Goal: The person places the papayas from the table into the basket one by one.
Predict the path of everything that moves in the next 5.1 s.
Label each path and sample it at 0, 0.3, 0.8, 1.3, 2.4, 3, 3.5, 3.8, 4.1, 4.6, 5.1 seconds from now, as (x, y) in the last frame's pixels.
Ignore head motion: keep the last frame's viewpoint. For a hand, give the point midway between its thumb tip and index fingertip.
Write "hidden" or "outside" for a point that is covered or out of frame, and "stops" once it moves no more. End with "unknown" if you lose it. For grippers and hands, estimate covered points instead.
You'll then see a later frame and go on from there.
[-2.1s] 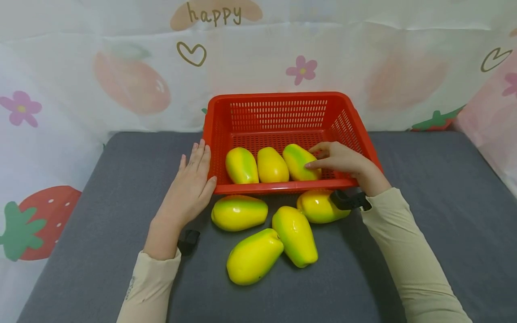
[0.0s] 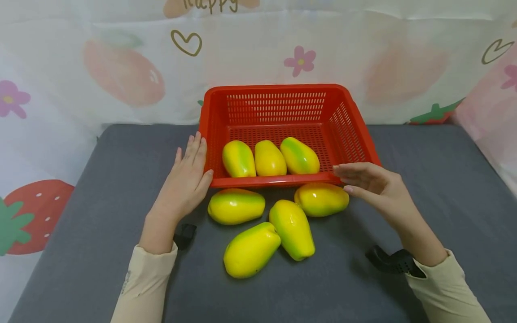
yellow-green papaya: (322, 200) (322, 200) (322, 200) (322, 200) (322, 200) (335, 197) (350, 204) (363, 206) (364, 209) (346, 209) (345, 213)
right hand: (334, 178) (338, 188) (342, 193) (340, 193) (331, 193) (342, 191) (356, 195) (365, 195) (363, 199) (337, 200) (335, 207)

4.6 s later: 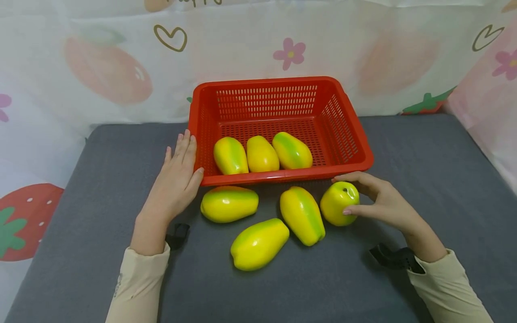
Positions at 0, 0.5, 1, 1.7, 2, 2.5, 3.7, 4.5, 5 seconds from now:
yellow-green papaya: (340, 204) (339, 207) (340, 206) (355, 189) (351, 175) (343, 140) (320, 148) (308, 137) (308, 137)
right hand: (331, 194) (329, 201) (330, 200) (345, 184) (340, 172) (333, 138) (314, 139) (324, 152) (326, 177)

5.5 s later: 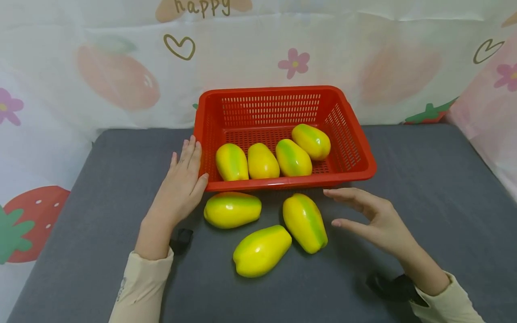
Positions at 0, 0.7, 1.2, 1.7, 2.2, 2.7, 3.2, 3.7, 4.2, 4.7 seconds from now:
yellow-green papaya: (305, 223) (305, 223) (309, 224) (309, 223) (311, 222) (311, 223) (312, 224) (311, 230) (312, 231) (301, 210)
right hand: (323, 208) (310, 215) (302, 211) (299, 214) (300, 212) (301, 212) (301, 213) (300, 217) (299, 220) (292, 203)

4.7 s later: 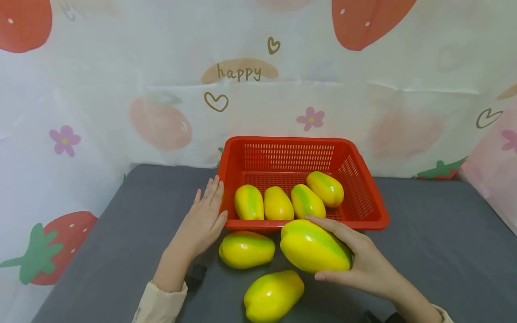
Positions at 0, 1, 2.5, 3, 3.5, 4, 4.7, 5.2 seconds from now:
yellow-green papaya: (315, 248) (291, 178) (259, 171) (263, 173) (265, 176) (272, 174) stops
right hand: (306, 240) (283, 175) (252, 168) (256, 169) (258, 172) (257, 167) (265, 172) (281, 207)

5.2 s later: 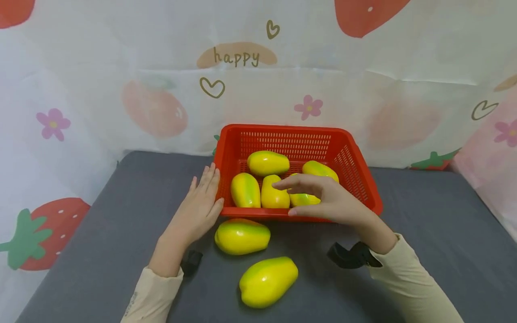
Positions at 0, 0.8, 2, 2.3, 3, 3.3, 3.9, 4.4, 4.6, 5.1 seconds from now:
yellow-green papaya: (268, 282) (268, 282) (268, 282) (268, 282) (268, 281) (272, 278) (279, 275) (284, 258) (285, 246) (289, 208)
right hand: (278, 197) (286, 246) (275, 259) (273, 262) (271, 265) (274, 262) (283, 260) (289, 246) (291, 236) (294, 201)

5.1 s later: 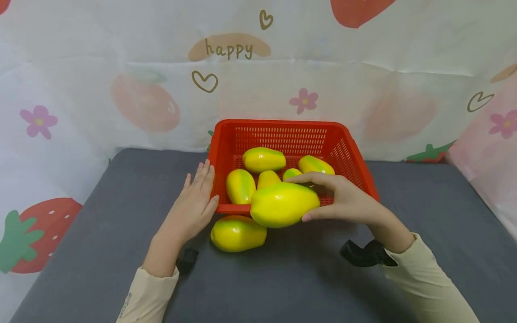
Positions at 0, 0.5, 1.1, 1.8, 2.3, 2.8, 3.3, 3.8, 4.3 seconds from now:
yellow-green papaya: (284, 205) (286, 177) (287, 152) (294, 138) (300, 142) (304, 143) (301, 144) (289, 149) (291, 154)
right hand: (289, 197) (290, 173) (290, 151) (294, 139) (298, 142) (302, 142) (298, 143) (286, 148) (289, 148)

